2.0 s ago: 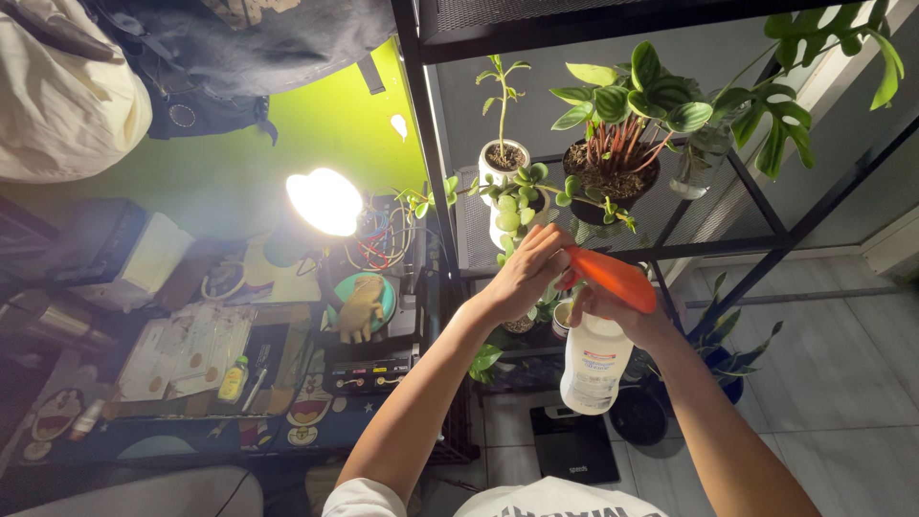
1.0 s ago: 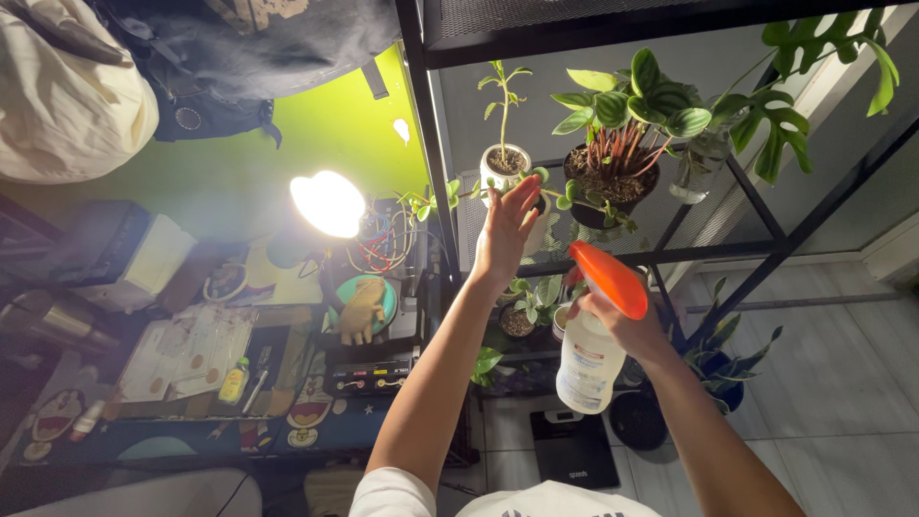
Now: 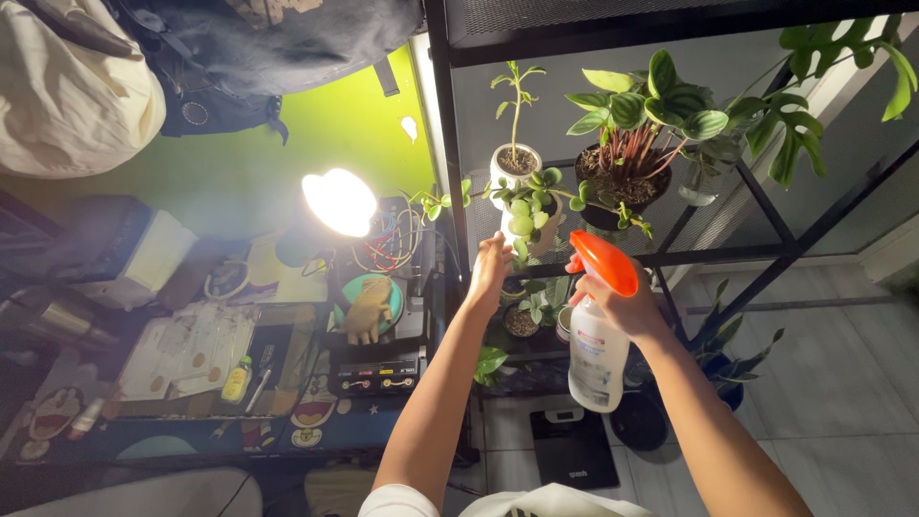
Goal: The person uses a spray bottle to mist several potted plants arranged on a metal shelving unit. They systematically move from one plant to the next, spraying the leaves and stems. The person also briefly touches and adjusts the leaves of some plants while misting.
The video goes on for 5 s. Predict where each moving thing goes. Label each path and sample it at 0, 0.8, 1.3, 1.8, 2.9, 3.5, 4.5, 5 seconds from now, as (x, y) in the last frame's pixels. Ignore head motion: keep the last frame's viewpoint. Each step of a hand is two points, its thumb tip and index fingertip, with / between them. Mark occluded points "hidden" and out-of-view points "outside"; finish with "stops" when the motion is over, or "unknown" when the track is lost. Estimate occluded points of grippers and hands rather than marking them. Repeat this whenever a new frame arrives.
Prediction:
white spray bottle with orange trigger head: (599, 335) (561, 378) (544, 388) (553, 325) (506, 298) (506, 296) (584, 317) (603, 326)
left hand: (498, 234)/(504, 240) (501, 235)/(523, 246) (500, 235)/(525, 246) (503, 240)/(522, 244) (441, 192)/(455, 175) (445, 188)/(459, 171) (434, 221)/(446, 213) (486, 234)/(500, 242)
right hand: (586, 286)/(574, 251) (554, 338)/(550, 309) (536, 345)/(539, 317) (551, 276)/(557, 252) (495, 239)/(487, 211) (498, 230)/(495, 203) (591, 250)/(601, 226) (622, 274)/(626, 245)

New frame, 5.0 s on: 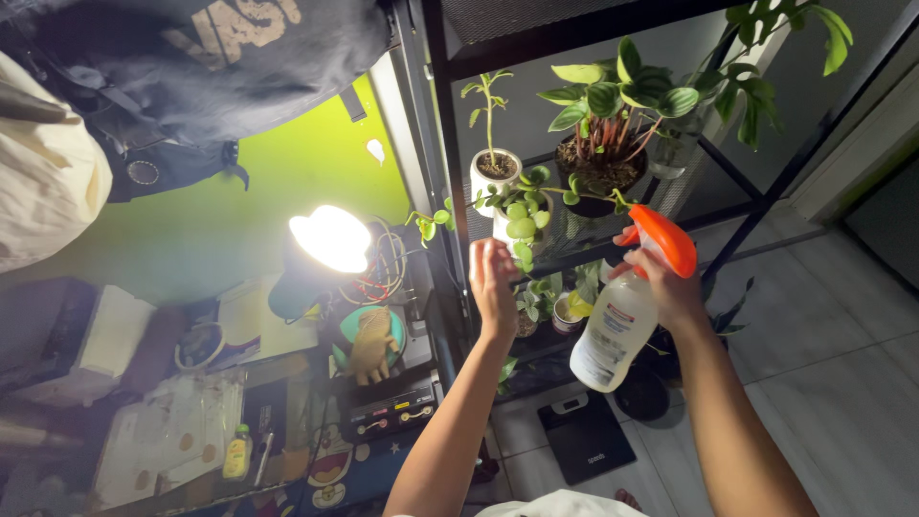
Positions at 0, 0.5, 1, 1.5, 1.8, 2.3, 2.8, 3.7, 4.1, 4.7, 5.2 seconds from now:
white spray bottle with orange trigger head: (623, 312) (678, 311) (693, 286) (716, 259) (765, 192) (777, 187) (773, 224) (729, 241) (725, 258) (716, 244) (726, 259)
left hand: (489, 245)/(503, 251) (576, 205)/(591, 196) (568, 208)/(588, 197) (581, 210)/(593, 196) (558, 191)/(560, 194) (506, 104)/(515, 99) (499, 112)/(505, 105) (504, 125)/(511, 118) (593, 227)/(600, 237) (566, 189)/(560, 196) (556, 190)/(567, 197)
right hand: (631, 258)/(628, 230) (670, 261)/(657, 226) (673, 237)/(654, 225) (703, 214)/(679, 177) (753, 136)/(725, 99) (767, 117)/(748, 112) (765, 162)/(754, 153) (741, 189)/(724, 156) (708, 217)/(695, 180) (708, 207)/(703, 167) (716, 220)/(706, 179)

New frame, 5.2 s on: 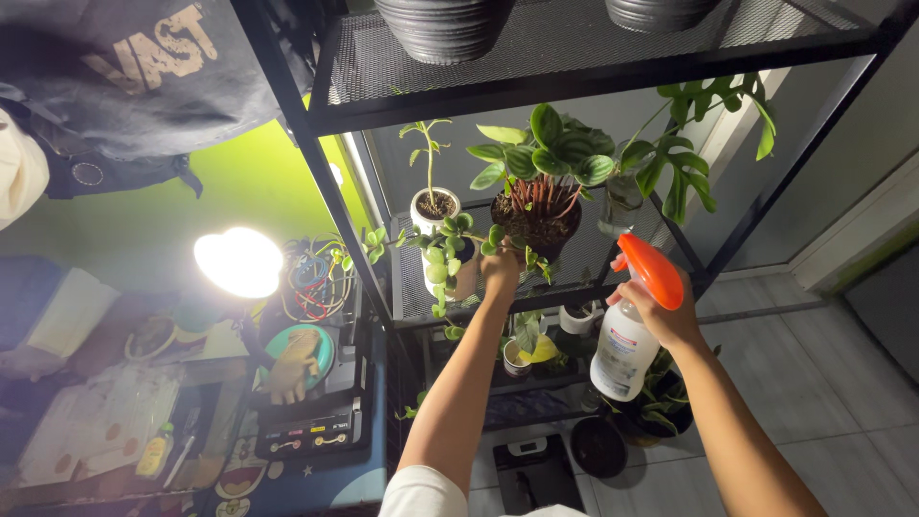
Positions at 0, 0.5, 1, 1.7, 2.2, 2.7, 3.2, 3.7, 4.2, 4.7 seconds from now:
white spray bottle with orange trigger head: (629, 330) (626, 332) (639, 331) (621, 328) (623, 328) (639, 334) (629, 289) (604, 304) (540, 320) (484, 305)
left hand: (505, 236)/(516, 244) (535, 240)/(515, 244) (570, 229)/(547, 238) (492, 226)/(495, 225) (509, 226)/(502, 216) (547, 235)/(521, 236) (544, 242)/(534, 238) (515, 285)/(520, 297) (457, 187)/(442, 154) (460, 190)/(456, 171)
right hand: (624, 289)/(618, 247) (621, 289)/(615, 249) (637, 289)/(631, 251) (612, 286)/(605, 246) (614, 287)/(607, 249) (631, 292)/(624, 257) (613, 239)/(612, 210) (587, 242)/(586, 229) (517, 252)/(523, 226) (483, 250)/(486, 227)

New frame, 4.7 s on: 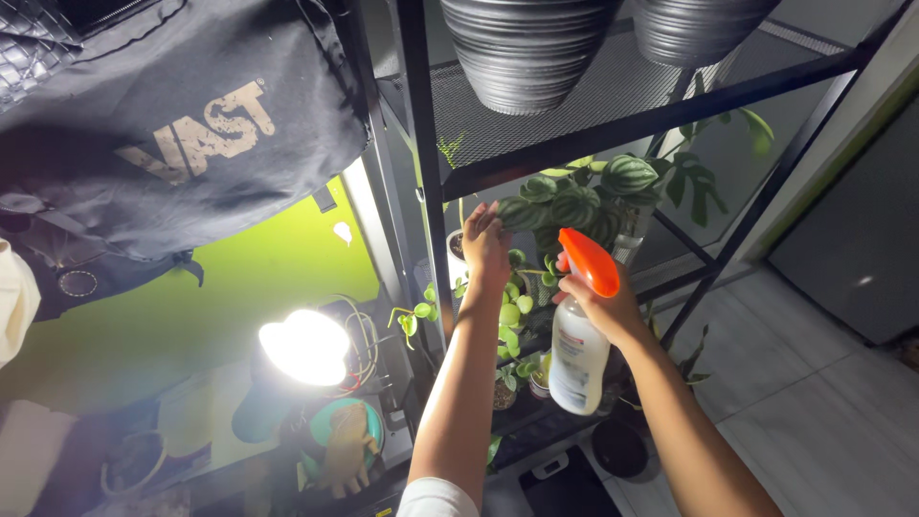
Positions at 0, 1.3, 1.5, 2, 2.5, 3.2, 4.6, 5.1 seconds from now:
white spray bottle with orange trigger head: (580, 336) (692, 326) (703, 316) (624, 276) (560, 268) (604, 278) (778, 290) (810, 308)
left hand: (496, 223)/(485, 204) (477, 236)/(471, 219) (467, 239)/(461, 224) (392, 185)/(398, 173) (388, 194)/(399, 184) (405, 188)/(401, 175) (630, 210)/(625, 207) (641, 235)/(643, 229)
right hand: (566, 281)/(563, 257) (682, 265)/(679, 253) (689, 260)/(671, 238) (586, 210)/(552, 181) (532, 197)/(524, 194) (583, 208)/(564, 181) (774, 236)/(771, 229) (820, 258)/(803, 230)

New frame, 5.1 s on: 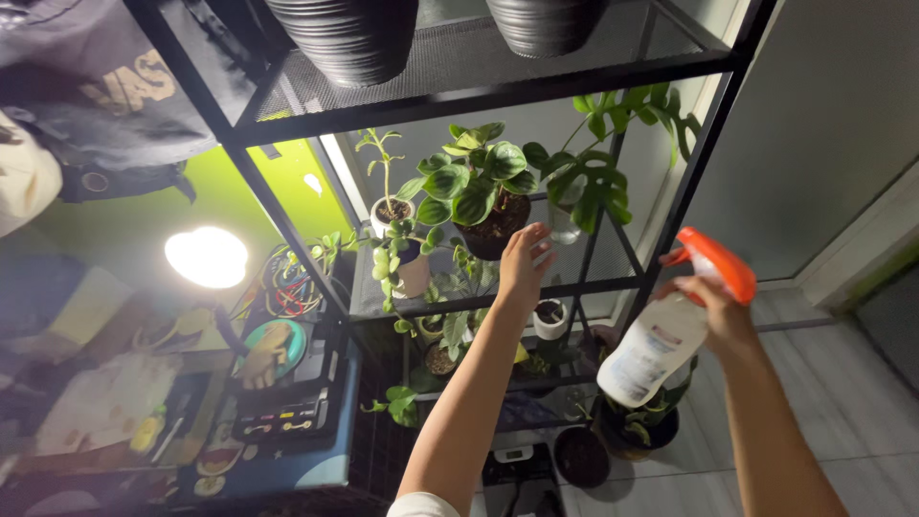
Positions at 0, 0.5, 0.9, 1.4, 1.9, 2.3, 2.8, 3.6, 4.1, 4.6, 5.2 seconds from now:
white spray bottle with orange trigger head: (662, 333) (724, 296) (774, 229) (760, 176) (752, 196) (746, 178) (787, 173) (823, 190) (799, 209) (651, 215) (647, 228)
left hand: (531, 230)/(541, 225) (568, 235)/(587, 236) (635, 163)/(616, 165) (618, 149)/(611, 144) (620, 145)/(611, 140) (631, 137)/(621, 133) (778, 96)/(754, 77) (769, 153)/(757, 152) (623, 134)/(623, 142) (546, 106)/(540, 99) (549, 125)/(560, 123)
right hand: (684, 283)/(679, 251) (756, 242)/(747, 196) (773, 163)/(746, 144) (743, 136)/(728, 130) (733, 164)/(724, 154) (737, 140)/(714, 121) (787, 133)/(759, 109) (817, 152)/(793, 130) (778, 181)/(752, 141) (642, 158)/(639, 137) (648, 174)/(652, 143)

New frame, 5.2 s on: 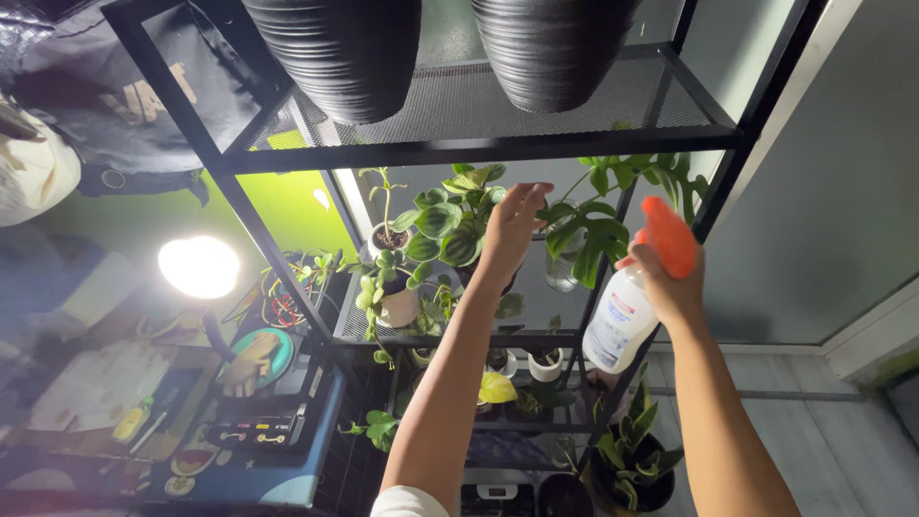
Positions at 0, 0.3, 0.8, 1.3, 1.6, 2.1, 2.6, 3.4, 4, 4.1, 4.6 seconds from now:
white spray bottle with orange trigger head: (629, 302) (614, 335) (604, 400) (612, 400) (616, 394) (647, 398) (699, 345) (751, 458) (809, 469) (840, 470) (797, 447)
large black ribbed pot: (553, 45) (553, 45) (553, 45) (553, 45) (555, 34) outside (633, 68) (621, 327) (617, 313) (610, 288) (624, 2)
left hand: (537, 188)/(551, 185) (510, 191)/(520, 186) (493, 236)/(502, 230) (489, 186)/(473, 172) (571, 44)/outside (598, 6)/outside (660, 203)/(552, 126) (630, 423)/(609, 412) (653, 405)/(611, 395) (652, 391)/(568, 352) outside
right hand: (634, 247)/(643, 216) (618, 284)/(622, 260) (615, 358)/(616, 333) (625, 359)/(629, 319) (627, 353)/(629, 312) (663, 352)/(668, 310) (732, 296)/(737, 228) (716, 399)/(684, 357) (796, 408)/(754, 349) (841, 394)/(796, 330) (802, 376)/(770, 319)

